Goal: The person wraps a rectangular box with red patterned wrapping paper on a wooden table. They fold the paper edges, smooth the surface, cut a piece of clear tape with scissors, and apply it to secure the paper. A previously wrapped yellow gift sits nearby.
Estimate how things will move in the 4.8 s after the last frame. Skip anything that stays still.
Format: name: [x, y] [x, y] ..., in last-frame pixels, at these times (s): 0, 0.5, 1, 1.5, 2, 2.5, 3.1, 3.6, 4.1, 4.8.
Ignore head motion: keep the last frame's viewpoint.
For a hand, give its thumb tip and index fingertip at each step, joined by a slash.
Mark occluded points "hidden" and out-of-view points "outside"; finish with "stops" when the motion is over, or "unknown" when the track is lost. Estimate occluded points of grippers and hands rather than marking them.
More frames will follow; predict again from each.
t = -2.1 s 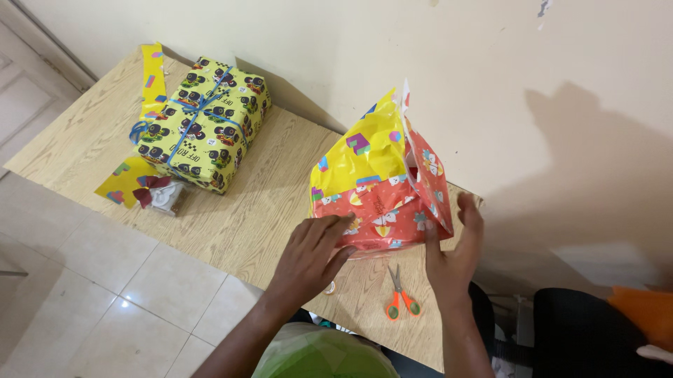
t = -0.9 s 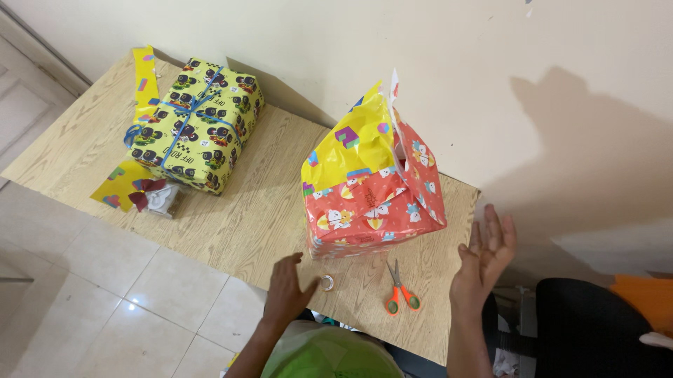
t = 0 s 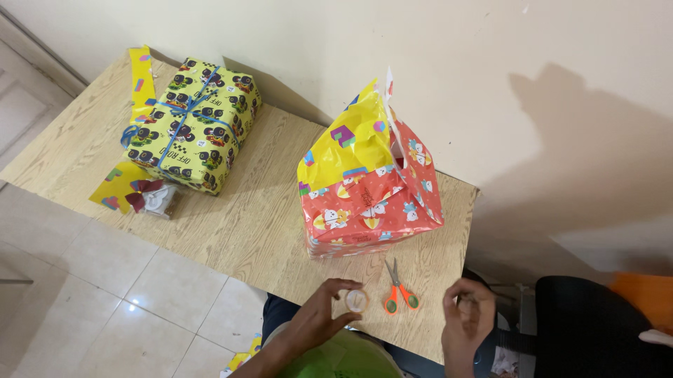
small roll of clear tape: [356, 300] [407, 299] [411, 303] [401, 290] [393, 282] [385, 283] [381, 290] [393, 303] [379, 285] [366, 278]
left hand: [358, 319]/[351, 286] [400, 317]/[368, 273] [399, 317]/[364, 277] [395, 306]/[360, 269] [396, 298]/[356, 259] [394, 298]/[376, 252] [395, 310]/[406, 293] [400, 316]/[416, 288] [382, 301]/[390, 263] [366, 293]/[380, 257]
right hand: [445, 293]/[466, 280] [416, 341]/[440, 269] [407, 320]/[427, 275] [415, 299]/[423, 287] [411, 295]/[414, 286] [414, 292]/[413, 284] [432, 277]/[407, 275] [465, 285]/[412, 264] [419, 287]/[424, 276] [391, 304]/[404, 289]

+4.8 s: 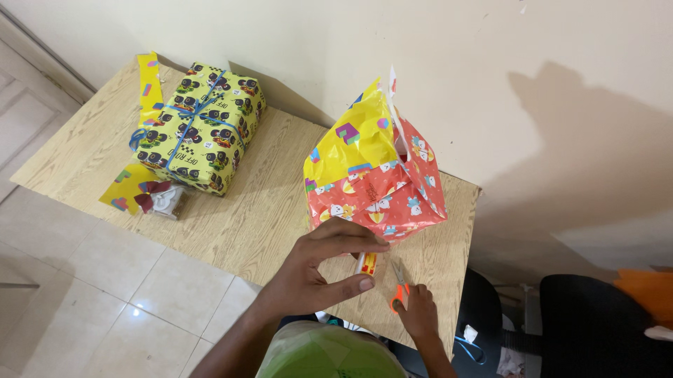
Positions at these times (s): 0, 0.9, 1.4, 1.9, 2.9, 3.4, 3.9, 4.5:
small roll of clear tape: [367, 264] [374, 278] [373, 279] [375, 282] [373, 284] [355, 315] hidden hidden
orange-handled scissors: [403, 288] [457, 321] [443, 301] [440, 298] [438, 293] [449, 319] [416, 300] [411, 298]
left hand: [369, 284]/[382, 249] [381, 302]/[396, 260] [381, 302]/[395, 261] [384, 306]/[401, 264] [382, 308]/[401, 255] [358, 341]/[380, 286] [356, 306]/[372, 277] [362, 304]/[374, 276]
right hand: [396, 304]/[409, 289] [462, 376]/[457, 309] [458, 359]/[442, 290] [457, 346]/[440, 283] [443, 335]/[436, 286] [445, 361]/[440, 312] [409, 318]/[420, 300] [402, 314]/[414, 301]

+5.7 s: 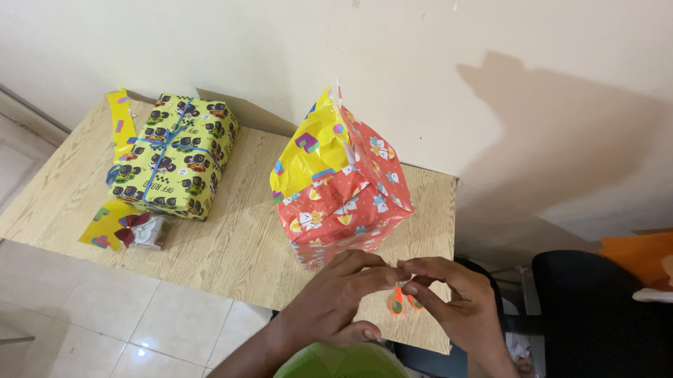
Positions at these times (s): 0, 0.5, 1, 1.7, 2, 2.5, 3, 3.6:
left hand: [375, 336]/[397, 272] [389, 342]/[398, 278] [348, 180]/[381, 158] [317, 204]/[335, 190] [314, 213]/[334, 199] [320, 221]/[333, 201] [361, 225]/[372, 197] [366, 241]/[367, 212]
right hand: [411, 289]/[409, 265] [418, 288]/[420, 277] [396, 223]/[420, 193] [389, 220]/[403, 198] [391, 222]/[391, 202] [393, 227]/[381, 218] [396, 222]/[396, 204] [404, 220]/[408, 196]

